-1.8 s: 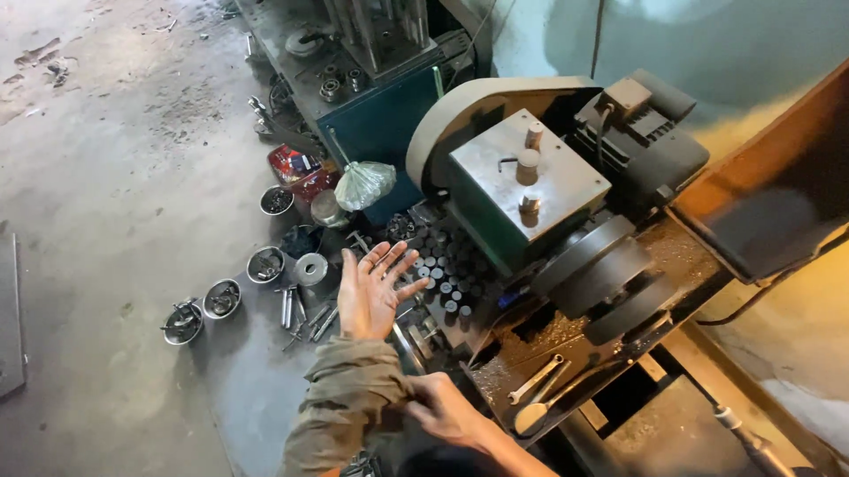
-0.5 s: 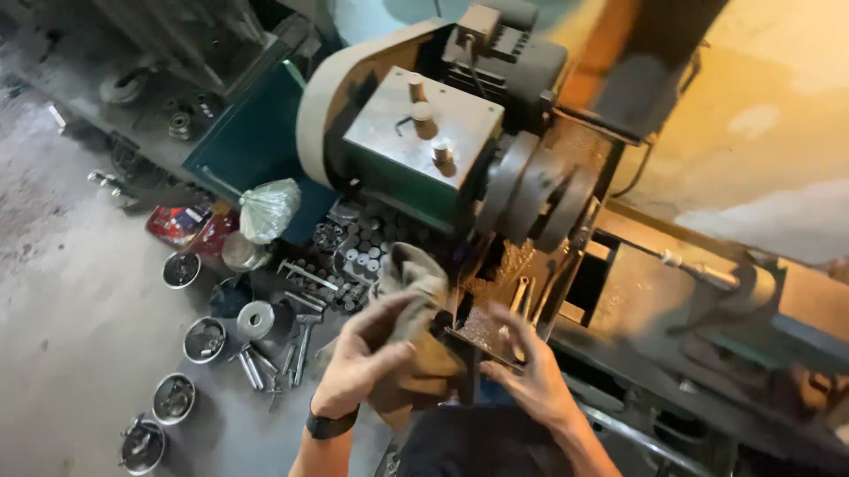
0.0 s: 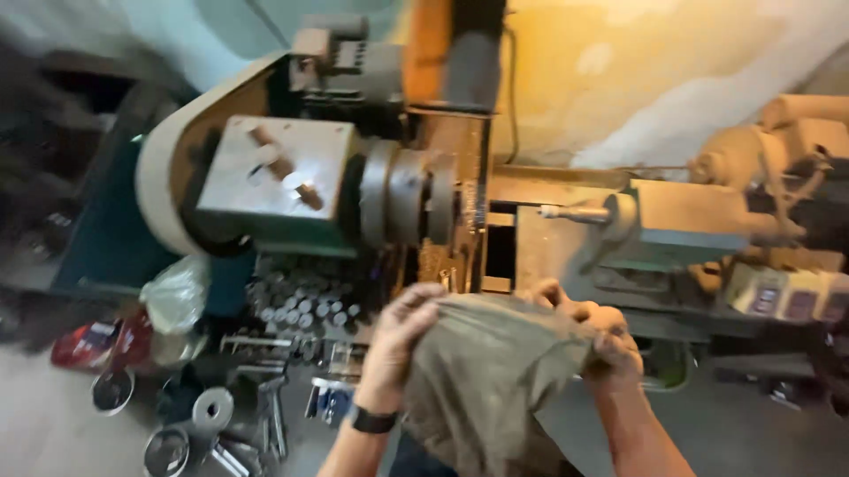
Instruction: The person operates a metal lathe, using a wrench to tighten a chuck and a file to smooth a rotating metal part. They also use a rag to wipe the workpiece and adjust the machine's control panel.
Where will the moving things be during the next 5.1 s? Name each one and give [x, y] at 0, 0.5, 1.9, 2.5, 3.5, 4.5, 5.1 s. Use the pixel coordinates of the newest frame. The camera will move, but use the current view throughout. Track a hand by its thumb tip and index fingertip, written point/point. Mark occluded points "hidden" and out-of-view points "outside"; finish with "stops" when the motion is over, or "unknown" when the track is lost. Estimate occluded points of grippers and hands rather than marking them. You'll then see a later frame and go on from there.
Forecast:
olive-grey rag: [484, 378] [517, 263] [494, 225] [490, 226] [577, 254] [508, 215] [505, 238]
round steel lathe chuck: [409, 196] [409, 196] [409, 196] [414, 180] [433, 180] [433, 180] [411, 185]
left hand: [433, 312]/[440, 294] [449, 169]/[444, 155] [384, 190]/[387, 175] [387, 166]/[369, 156] [558, 294]/[562, 260] [446, 143]/[438, 128] [383, 200]/[362, 189]
right hand: [592, 343]/[577, 353] [508, 252]/[519, 219] [480, 213]/[483, 170] [477, 206]/[469, 187] [585, 310]/[569, 293] [492, 229]/[504, 187] [482, 218]/[477, 188]

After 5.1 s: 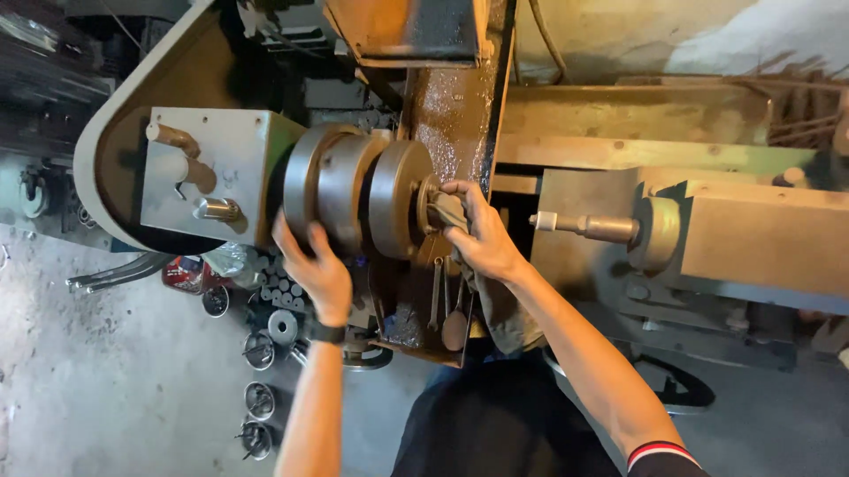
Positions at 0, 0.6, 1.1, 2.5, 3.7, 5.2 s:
olive-grey rag: [475, 265] [489, 352] [377, 315] [293, 281] stops
small splined metal sleeve: hidden hidden hidden [378, 317] [467, 209] [451, 194]
round steel lathe chuck: [358, 192] [350, 206] [350, 206] [350, 206] [391, 174] [388, 167]
left hand: [318, 223]/[293, 210] [458, 360]/[442, 315] [333, 351]/[308, 332] [369, 334]/[356, 304] [325, 196]/[287, 175] [340, 163]/[318, 133]
right hand: [452, 231]/[447, 189] [482, 366]/[458, 301] [370, 362]/[366, 341] [381, 329]/[378, 306] [467, 223]/[467, 205] [482, 118]/[438, 130]

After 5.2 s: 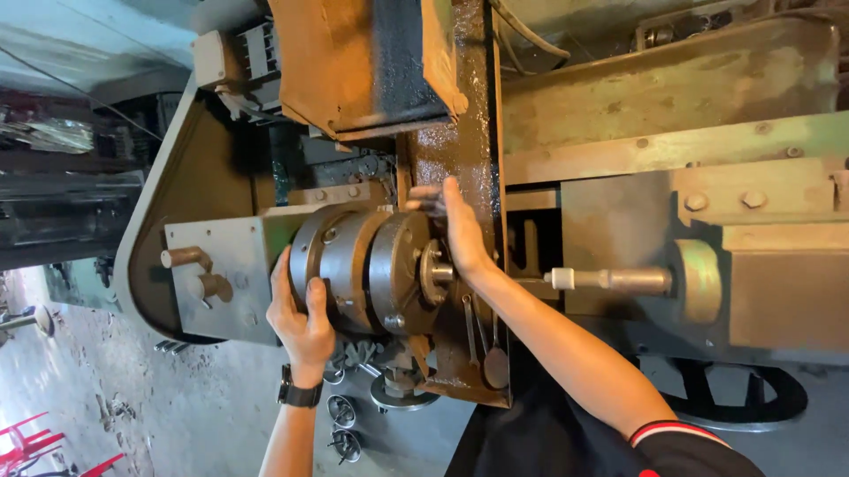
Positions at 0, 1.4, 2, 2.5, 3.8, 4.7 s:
round steel lathe chuck: [365, 269] [338, 295] [337, 302] [330, 307] [377, 222] [374, 233]
small brass hammer with thin handle: [495, 360] [495, 360] [495, 360] [482, 339] [426, 338] [422, 333]
left hand: [315, 277]/[290, 247] [295, 287]/[259, 265] [298, 291]/[265, 263] [295, 304]/[261, 277] [450, 249]/[453, 228] [454, 266]/[447, 239]
right hand: [459, 182]/[418, 194] [478, 264]/[475, 252] [476, 366]/[499, 351] [465, 357]/[501, 344] [432, 365]/[419, 345] [426, 358]/[417, 339]

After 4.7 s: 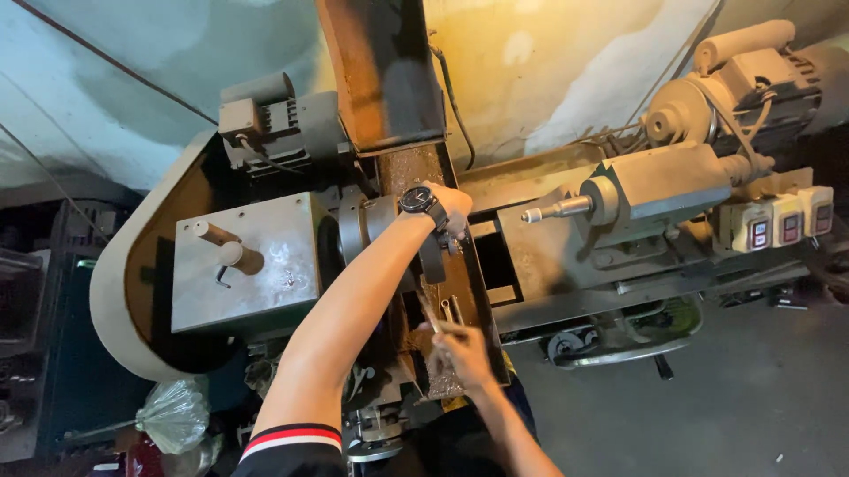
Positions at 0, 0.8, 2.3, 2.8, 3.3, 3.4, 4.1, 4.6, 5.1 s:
left hand: [456, 237]/[445, 223] [466, 231]/[445, 215] [319, 388]/[303, 373] [334, 400]/[297, 402] [626, 343]/[612, 317] [667, 346]/[654, 317] [680, 343]/[667, 316] [653, 350]/[643, 330] [666, 352]/[651, 335]
right hand: [438, 337]/[425, 328] [450, 342]/[431, 336] [316, 350]/[318, 340] [400, 357]/[385, 345] [665, 290]/[664, 276] [694, 282]/[700, 266] [707, 258]/[746, 228] [643, 254]/[644, 259] [635, 237]/[639, 241]

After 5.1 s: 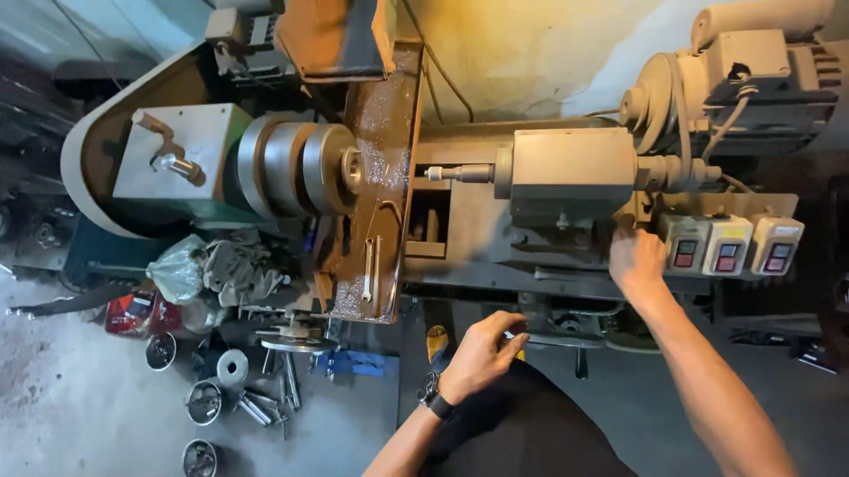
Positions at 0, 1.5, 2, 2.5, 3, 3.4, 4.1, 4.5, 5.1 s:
thin flat abrasive file: hidden [493, 287] [427, 261] [384, 266] [418, 263] [431, 230] [413, 196] stops
left hand: [526, 340]/[526, 322] [461, 311]/[458, 306] [393, 323]/[388, 307] [362, 306]/[360, 295] [344, 308]/[342, 297] [288, 240]/[280, 226] [251, 155]/[212, 140] stops
right hand: [621, 237]/[627, 242] [488, 309]/[480, 302] [437, 274]/[437, 272] [390, 276]/[389, 267] [424, 276]/[426, 271] [440, 239]/[431, 233] [425, 205]/[418, 201] [409, 206]/[405, 191] [414, 202]/[395, 185]

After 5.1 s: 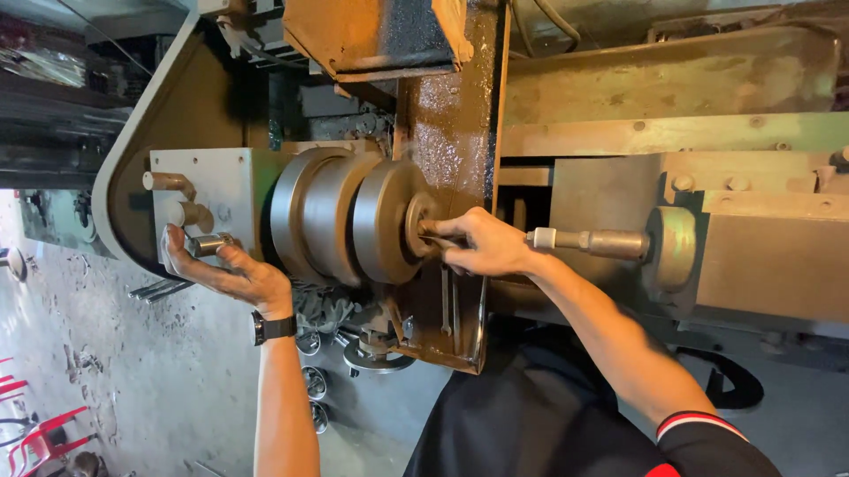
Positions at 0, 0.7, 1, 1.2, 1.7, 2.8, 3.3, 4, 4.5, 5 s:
left hand: [223, 247]/[169, 236] [225, 240]/[177, 227] [226, 235]/[179, 224] [226, 237]/[180, 225] [225, 235]/[182, 225] [227, 230]/[184, 222] stops
right hand: [449, 253]/[419, 226] [441, 253]/[411, 230] [439, 253]/[410, 233] [440, 252]/[412, 230] [438, 252]/[412, 242] [440, 250]/[415, 230] [442, 251]/[415, 231] [437, 250]/[418, 247] [443, 251]/[422, 241] [444, 252]/[423, 240]

